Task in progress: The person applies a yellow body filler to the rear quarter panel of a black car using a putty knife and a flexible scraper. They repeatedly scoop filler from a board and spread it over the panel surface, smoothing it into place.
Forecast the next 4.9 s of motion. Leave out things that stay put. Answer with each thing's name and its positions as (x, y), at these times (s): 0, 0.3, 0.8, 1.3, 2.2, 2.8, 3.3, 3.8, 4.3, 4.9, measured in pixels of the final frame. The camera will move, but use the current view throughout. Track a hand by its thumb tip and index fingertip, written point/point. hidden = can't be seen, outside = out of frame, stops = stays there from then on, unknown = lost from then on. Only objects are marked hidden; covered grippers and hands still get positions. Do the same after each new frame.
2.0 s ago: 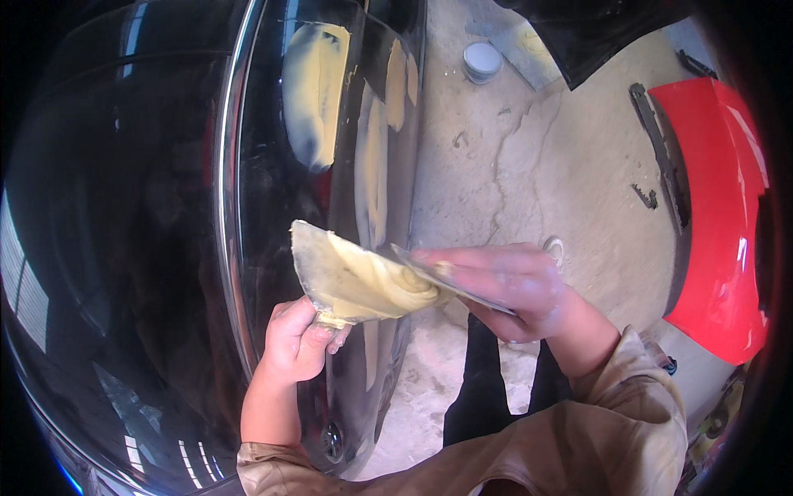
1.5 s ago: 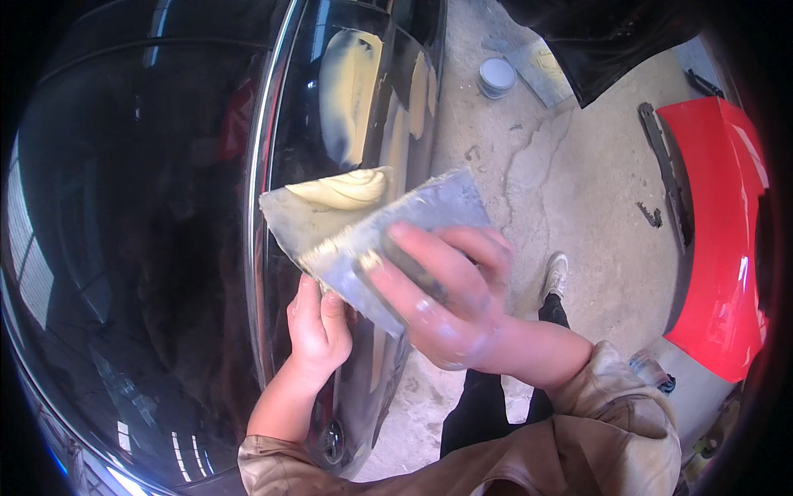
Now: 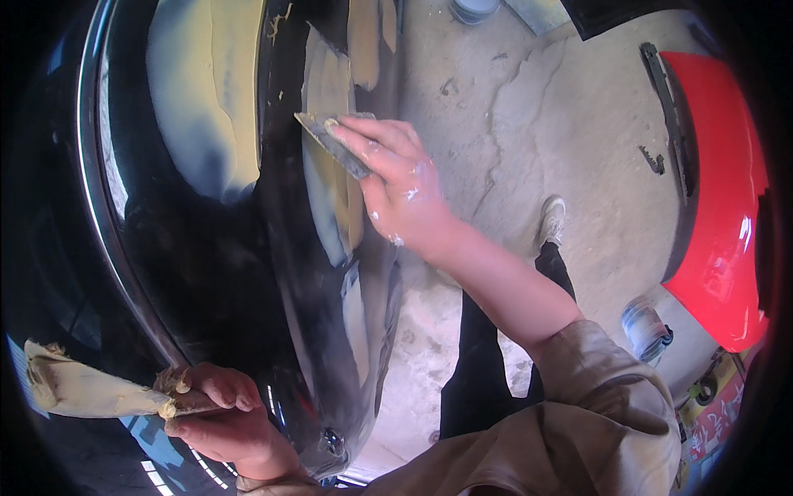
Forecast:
wide putty knife with handle: (99, 391) (99, 410) (108, 415) (244, 367) (176, 349) (140, 376) (139, 381) (138, 381) (340, 335) (142, 405)
flat flexible metal scraper: (335, 140) (346, 194) (354, 252) (446, 235) (431, 131) (327, 69) (331, 176) (354, 237) (529, 288) (348, 63)
left hand: (165, 430)/(182, 367) (165, 442)/(181, 379) (160, 442)/(208, 397) (240, 404)/(273, 361) (211, 406)/(252, 357) (192, 427)/(233, 372) (198, 431)/(237, 374) (196, 429)/(236, 376) (313, 410)/(331, 365) (200, 437)/(218, 378)
right hand: (374, 173)/(334, 132) (375, 225)/(338, 195) (377, 280)/(346, 260) (451, 266)/(442, 225) (442, 162)/(431, 110) (355, 107)/(325, 61) (364, 205)/(321, 177) (375, 264)/(341, 258) (493, 325)/(488, 279) (403, 124)/(384, 82)

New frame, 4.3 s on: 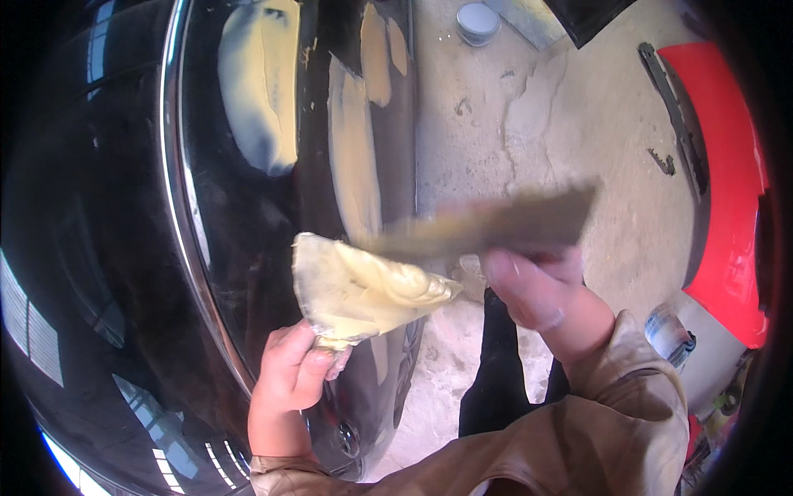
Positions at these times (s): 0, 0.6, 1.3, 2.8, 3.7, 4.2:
wide putty knife with handle: (353, 293) (171, 333) (164, 342) (457, 410) (453, 445) (227, 469)
flat flexible metal scraper: (496, 226) (362, 84) (370, 157) (571, 453) outside (440, 302)
left hand: (324, 354)/(345, 325) (217, 373)/(245, 320) (210, 376)/(239, 323) (419, 452)/(453, 428) (434, 456)/(444, 459) (274, 472)/(260, 449)
right hand: (474, 265)/(457, 214) (409, 132)/(391, 98) (399, 179)/(373, 144) (580, 454)/(571, 471) outside (446, 316)/(452, 282)

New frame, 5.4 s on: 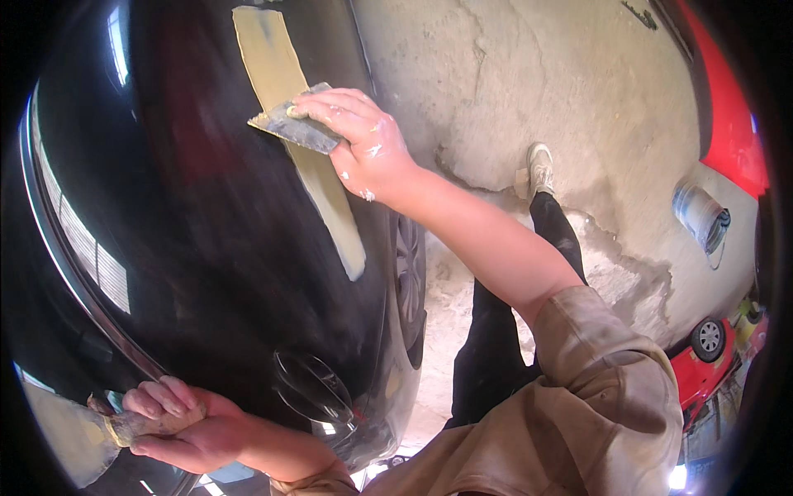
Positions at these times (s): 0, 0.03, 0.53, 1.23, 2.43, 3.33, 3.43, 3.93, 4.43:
wide putty knife with handle: (74, 434) (75, 436) (84, 440) (82, 429) (93, 388) (88, 398) (89, 397) (85, 399) (84, 404)
flat flexible metal scraper: (297, 120) (301, 125) (331, 206) (362, 281) (321, 49) (268, 60) (269, 68) (277, 107) (295, 145)
left hand: (130, 444)/(145, 408) (130, 444)/(145, 407) (137, 444)/(150, 408) (136, 463)/(114, 374) (150, 413)/(150, 381) (152, 423)/(148, 384) (151, 424)/(148, 384) (148, 428)/(149, 387) (152, 433)/(147, 385)
right hand: (340, 138)/(299, 111) (342, 144)/(301, 118) (371, 225)/(331, 204) (391, 298)/(359, 284) (348, 76)/(303, 40) (320, 78)/(264, 55) (319, 90)/(264, 66) (329, 128)/(273, 108) (339, 164)/(290, 147)

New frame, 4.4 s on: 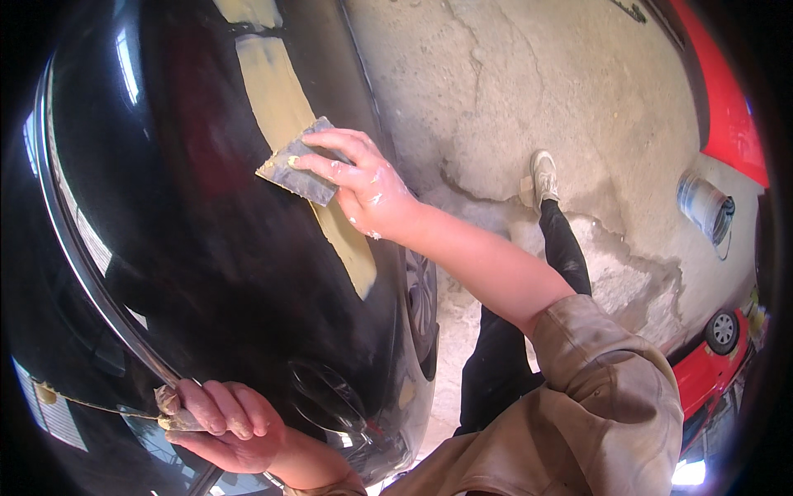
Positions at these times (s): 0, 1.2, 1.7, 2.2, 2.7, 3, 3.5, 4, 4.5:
wide putty knife with handle: (99, 407) (102, 413) (101, 415) (105, 402) (80, 322) (375, 409) hidden hidden hidden
flat flexible metal scraper: (304, 164) (350, 252) (364, 275) (375, 295) (427, 266) (671, 303) hidden hidden hidden
left hand: (167, 437)/(164, 390) (173, 441)/(170, 402) (167, 446)/(166, 405) (166, 432)/(165, 387) (160, 390)/(176, 336) (328, 490)/(377, 400) unknown
right hand: (346, 181)/(299, 166) (385, 267)/(349, 260) (395, 290)/(361, 286) (402, 308)/(371, 303) (433, 293)/(421, 264) (643, 366)/(663, 283) unknown

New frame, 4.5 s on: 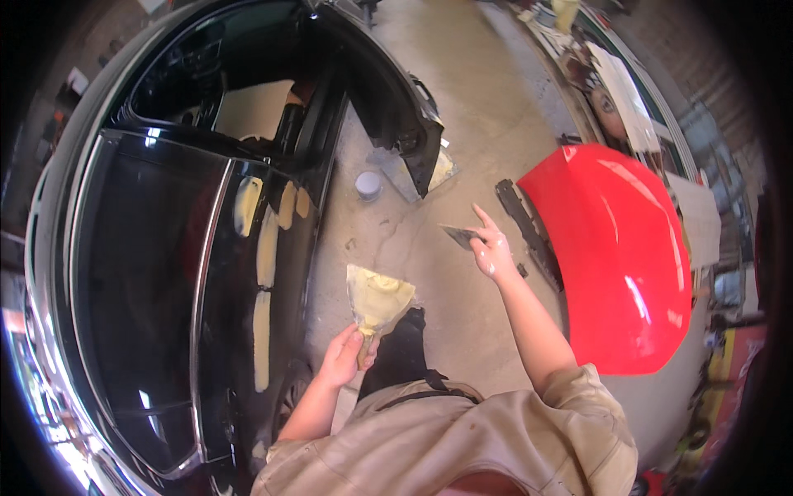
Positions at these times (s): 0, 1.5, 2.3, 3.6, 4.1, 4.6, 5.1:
wide putty knife with handle: (375, 300) (365, 218) (398, 135) (408, 184) (411, 188) (414, 198) (407, 153)
flat flexible metal scraper: (461, 236) (354, 191) (492, 175) (431, 176) (435, 179) (440, 175) (435, 121)
black car front door: (382, 87) (289, 100) stops
left hand: (356, 333)/(375, 328) (372, 240)/(384, 241) (391, 145)/(405, 160) (406, 175)/(415, 193) (407, 182)/(416, 197) (415, 202)/(422, 205) (405, 160)/(413, 164)
right hand: (475, 243)/(463, 232) (373, 187)/(360, 186) (492, 169)/(491, 170) (434, 181)/(426, 178) (439, 185)/(431, 184) (443, 180)/(436, 181) (441, 125)/(432, 118)

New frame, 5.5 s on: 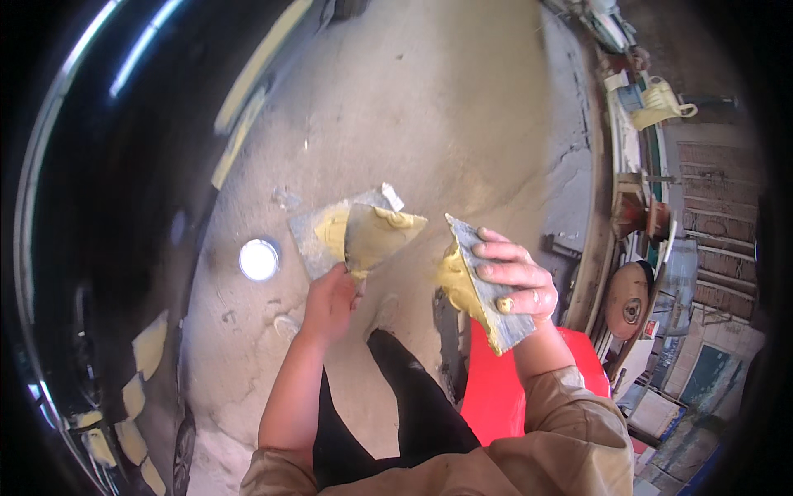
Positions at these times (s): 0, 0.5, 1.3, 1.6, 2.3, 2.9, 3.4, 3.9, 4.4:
wide putty knife with handle: (373, 237) (606, 422) outside outside outside outside outside outside outside
flat flexible metal scraper: (489, 283) hidden outside outside hidden hidden hidden outside outside
left hand: (345, 272)/(360, 277) outside/(488, 479) outside outside outside unknown

